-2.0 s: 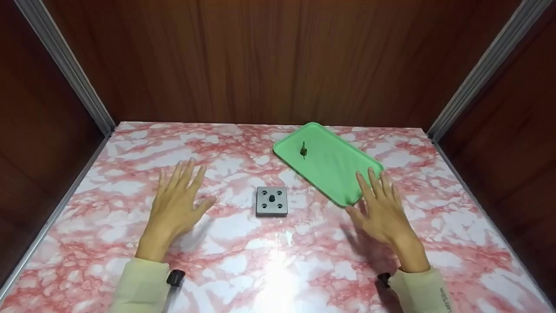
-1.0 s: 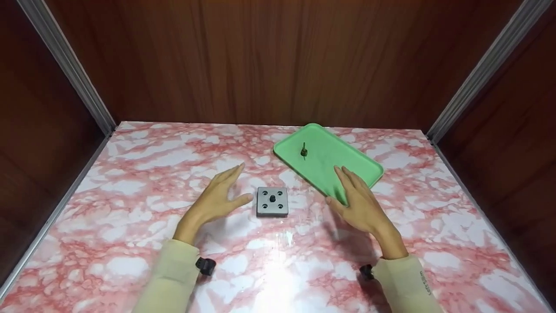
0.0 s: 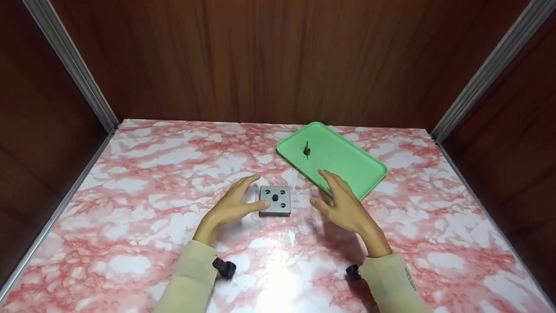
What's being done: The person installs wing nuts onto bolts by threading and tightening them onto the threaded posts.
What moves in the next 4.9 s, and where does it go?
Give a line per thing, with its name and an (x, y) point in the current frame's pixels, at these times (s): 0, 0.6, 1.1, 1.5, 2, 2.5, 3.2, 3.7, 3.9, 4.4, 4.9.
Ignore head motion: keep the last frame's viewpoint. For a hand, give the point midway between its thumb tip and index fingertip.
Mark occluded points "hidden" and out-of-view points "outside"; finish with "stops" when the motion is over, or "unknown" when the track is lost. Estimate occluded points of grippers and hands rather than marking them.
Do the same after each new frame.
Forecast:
left hand: (268, 186) (268, 190) (269, 197) stops
right hand: (320, 181) (317, 183) (316, 183) (316, 184) (317, 176) (319, 159) (316, 147) (310, 144) (311, 144) (311, 147) (311, 149)

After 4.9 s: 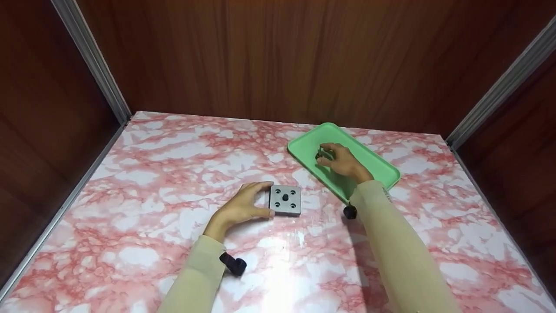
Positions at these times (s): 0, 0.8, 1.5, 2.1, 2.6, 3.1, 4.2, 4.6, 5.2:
small dark metal wing nut: (320, 154) (324, 156) (327, 161) (313, 169) (299, 177) (294, 184) (287, 191) stops
right hand: (323, 150) (328, 151) (331, 157) (317, 164) (303, 171) (296, 178) (290, 187) stops

